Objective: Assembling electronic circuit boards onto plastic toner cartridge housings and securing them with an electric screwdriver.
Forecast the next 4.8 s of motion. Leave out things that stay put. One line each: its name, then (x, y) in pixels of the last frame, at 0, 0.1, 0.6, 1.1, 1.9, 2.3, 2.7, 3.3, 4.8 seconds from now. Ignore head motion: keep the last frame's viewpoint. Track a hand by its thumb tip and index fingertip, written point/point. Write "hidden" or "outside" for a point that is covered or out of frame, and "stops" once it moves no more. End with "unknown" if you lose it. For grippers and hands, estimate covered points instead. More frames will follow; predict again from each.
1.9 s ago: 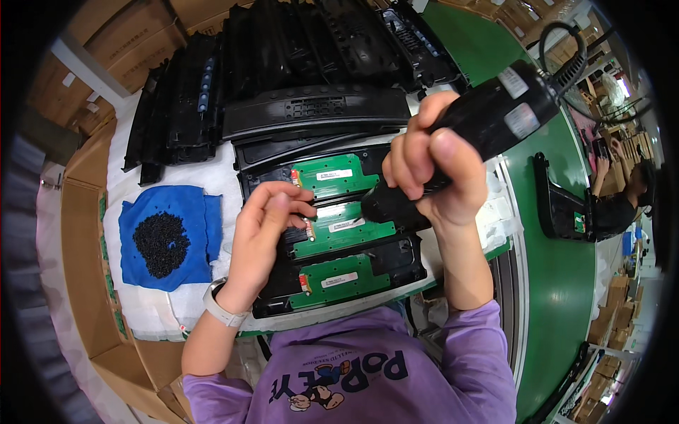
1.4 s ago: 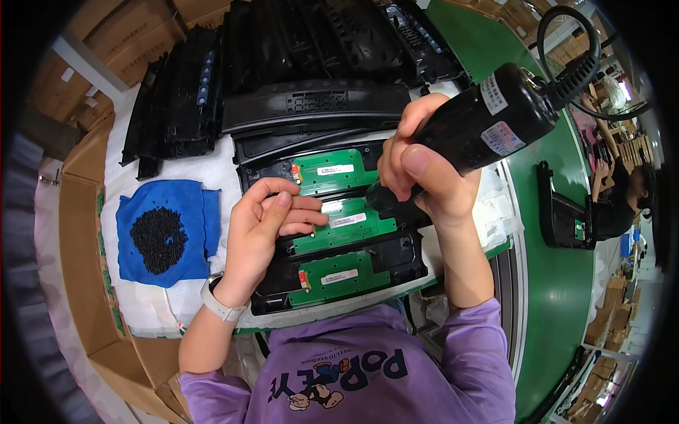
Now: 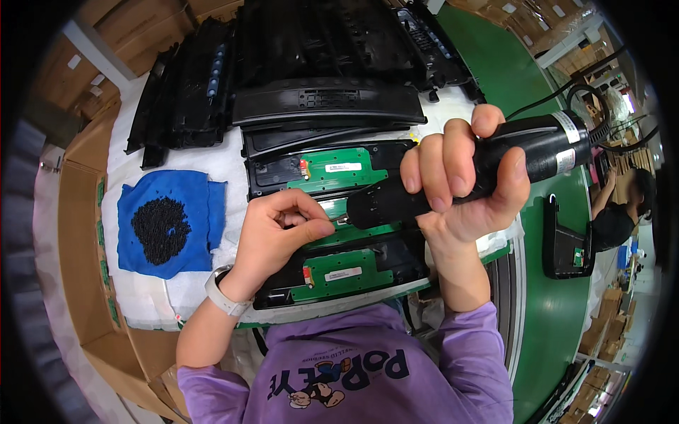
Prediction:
black electric screwdriver: (472, 170) (466, 169) (461, 158) (447, 151) (428, 146) (454, 153) (452, 168) (434, 169) (376, 142)
left hand: (327, 226)/(322, 220) (326, 227)/(321, 221) (327, 234)/(326, 230) (214, 196)/(195, 179) (188, 204)/(189, 201) (295, 213)/(290, 209) (308, 240)/(302, 235) (307, 246)/(299, 239) (139, 204)/(137, 207)
right hand: (521, 151)/(483, 116) (523, 153)/(484, 118) (499, 125)/(466, 103) (384, 176)/(393, 139) (342, 180)/(363, 159) (427, 172)/(404, 129) (508, 134)/(466, 105) (468, 144)/(427, 113) (293, 197)/(314, 162)

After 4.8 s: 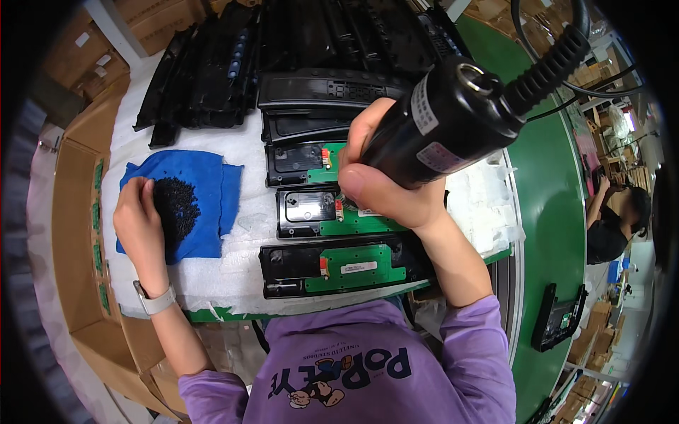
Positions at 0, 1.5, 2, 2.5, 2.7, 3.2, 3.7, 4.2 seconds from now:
black electric screwdriver: (424, 132) (498, 192) (491, 199) (488, 171) (470, 167) (449, 174) (483, 166) (476, 185)
left hand: (146, 181)/(143, 185) (326, 215)/(324, 211) (326, 222)/(319, 213) (325, 221)/(324, 213) (322, 216)/(322, 206) (324, 216)/(324, 209) (324, 214)/(327, 206) (333, 233)/(333, 219)
right hand: (339, 177)/(359, 146) (562, 194)/(530, 142) (567, 206)/(539, 152) (450, 186)/(435, 144) (399, 191)/(402, 150) (352, 225)/(376, 191) (491, 174)/(460, 134) (538, 163)/(507, 128)

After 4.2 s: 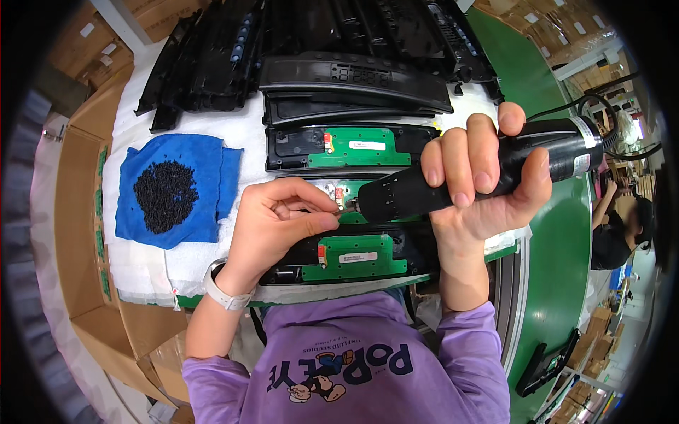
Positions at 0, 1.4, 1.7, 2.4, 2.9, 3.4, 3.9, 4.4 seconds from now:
black electric screwdriver: (483, 172) (438, 260) (431, 277) (484, 261) (499, 237) (555, 201) (525, 190) (514, 179)
left hand: (331, 220)/(331, 204) (337, 224)/(326, 223) (344, 227)/(334, 222) (158, 186)/(150, 191) (172, 161)/(181, 160) (325, 161)/(335, 162) (343, 201)/(346, 188) (345, 207)/(347, 196)
right hand: (549, 152)/(517, 111) (387, 299)/(399, 254) (379, 304)/(394, 262) (464, 316)/(473, 244) (511, 308)/(513, 155) (617, 266)/(616, 118) (602, 247)/(578, 147) (593, 190)/(552, 112)

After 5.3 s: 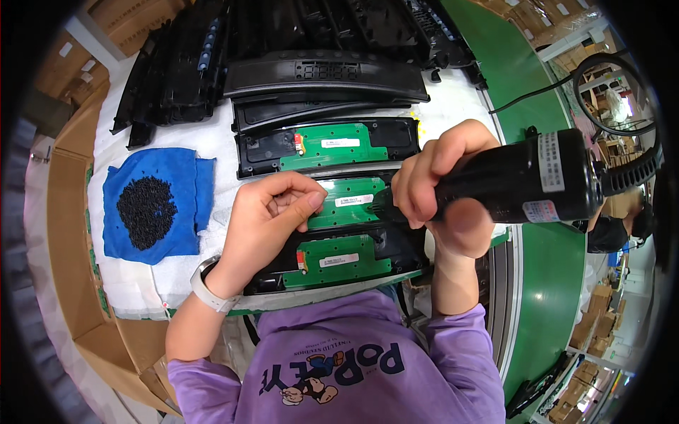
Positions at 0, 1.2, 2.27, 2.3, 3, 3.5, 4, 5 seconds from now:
black electric screwdriver: (488, 185) (485, 194) (477, 247) (477, 247) (491, 207) (476, 200) (409, 237) (365, 253)
left hand: (320, 196)/(324, 194) (325, 228)/(327, 221) (286, 173)/(296, 182) (287, 175)/(295, 182) (308, 204)/(312, 204) (312, 212)/(318, 209) (257, 162)/(276, 150) (281, 169)/(281, 175)
right hand: (441, 219)/(436, 155) (571, 205)/(529, 143) (402, 275)/(427, 230) (397, 273)/(422, 229) (580, 248)/(551, 167) (576, 215)/(523, 133) (368, 267)/(350, 178) (276, 286)/(284, 229)

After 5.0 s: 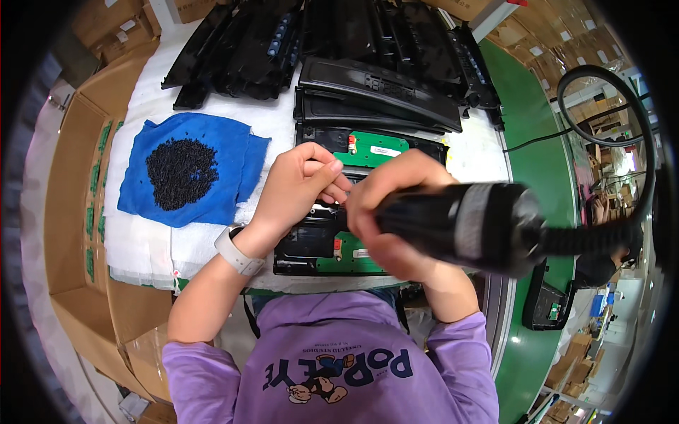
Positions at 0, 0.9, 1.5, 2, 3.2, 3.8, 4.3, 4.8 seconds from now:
black electric screwdriver: (440, 220) (500, 200) (530, 210) (528, 212) (556, 250) (538, 254) (529, 251) (526, 238)
black plastic housing with green circuit board: (346, 194) (346, 194) (346, 194) (346, 194) (378, 159) (367, 145) stops
black plastic housing with green circuit board: (355, 251) (355, 251) (355, 251) (355, 251) (355, 251) (355, 251) (376, 207) (379, 201)
left hand: (338, 160)/(333, 167) (361, 203)/(357, 199) (353, 212)/(353, 197) (351, 214)/(352, 198) (349, 113)/(350, 109) (366, 260)/(376, 224) (362, 235)/(383, 212) (211, 153)/(200, 145)
right hand: (358, 244)/(373, 197) (562, 220)/(541, 164) (534, 216)/(516, 184) (516, 212)/(506, 186) (575, 268)/(567, 240) (562, 267)/(553, 241) (560, 261)/(547, 235) (554, 245)/(542, 220)

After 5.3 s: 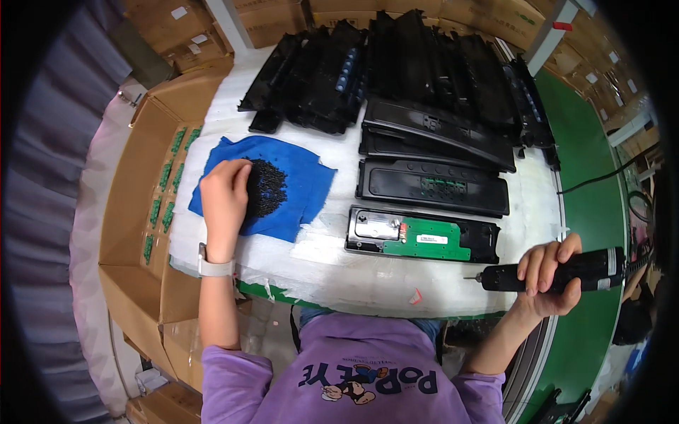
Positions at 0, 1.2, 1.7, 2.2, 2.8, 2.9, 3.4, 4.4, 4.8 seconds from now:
black electric screwdriver: (552, 273) (548, 163) (534, 167) (499, 172) (493, 181) (515, 168) (531, 171) (521, 166) (468, 227)
left hand: (248, 167)/(250, 167) (405, 210)/(408, 204) (405, 219)/(408, 206) (399, 200)/(403, 198) (400, 204)/(403, 198) (398, 201)/(404, 200) (404, 218)/(411, 209) (403, 199)/(410, 198) (384, 185)/(397, 186)
right hand: (579, 286)/(565, 254) (591, 177)/(543, 121) (580, 167)/(534, 122) (441, 198)/(444, 159) (436, 212)/(438, 175) (517, 195)/(479, 150) (587, 171)/(539, 131) (562, 143)/(519, 124) (409, 265)/(415, 211)

